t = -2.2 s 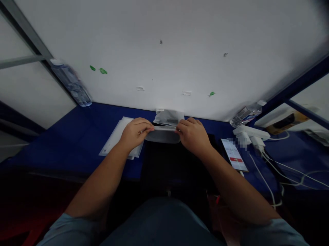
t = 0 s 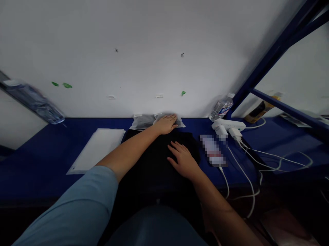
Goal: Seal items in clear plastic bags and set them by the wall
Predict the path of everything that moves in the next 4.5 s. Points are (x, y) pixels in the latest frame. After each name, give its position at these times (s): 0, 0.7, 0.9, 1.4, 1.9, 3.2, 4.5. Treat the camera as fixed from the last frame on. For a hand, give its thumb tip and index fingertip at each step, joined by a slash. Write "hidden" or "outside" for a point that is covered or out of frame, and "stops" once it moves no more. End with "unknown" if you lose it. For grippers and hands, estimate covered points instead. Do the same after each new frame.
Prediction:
left hand: (177, 125)/(178, 117) (163, 141)/(167, 131) (145, 168)/(150, 152) (139, 168)/(145, 155) (133, 194)/(145, 176) (123, 136)/(125, 134) (144, 149)/(148, 141)
right hand: (169, 158)/(168, 146) (171, 159)/(168, 147) (167, 168)/(164, 153) (166, 181)/(165, 157) (173, 173)/(165, 160) (176, 137)/(176, 138) (185, 138)/(186, 136)

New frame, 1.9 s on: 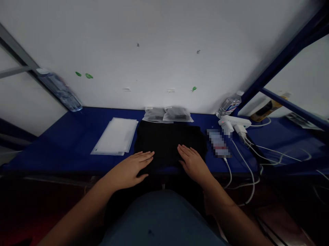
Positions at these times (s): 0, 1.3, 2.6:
left hand: (148, 174)/(158, 160) (139, 125)/(140, 123) (155, 138)/(158, 132)
right hand: (182, 160)/(175, 149) (185, 129)/(185, 130) (193, 131)/(193, 129)

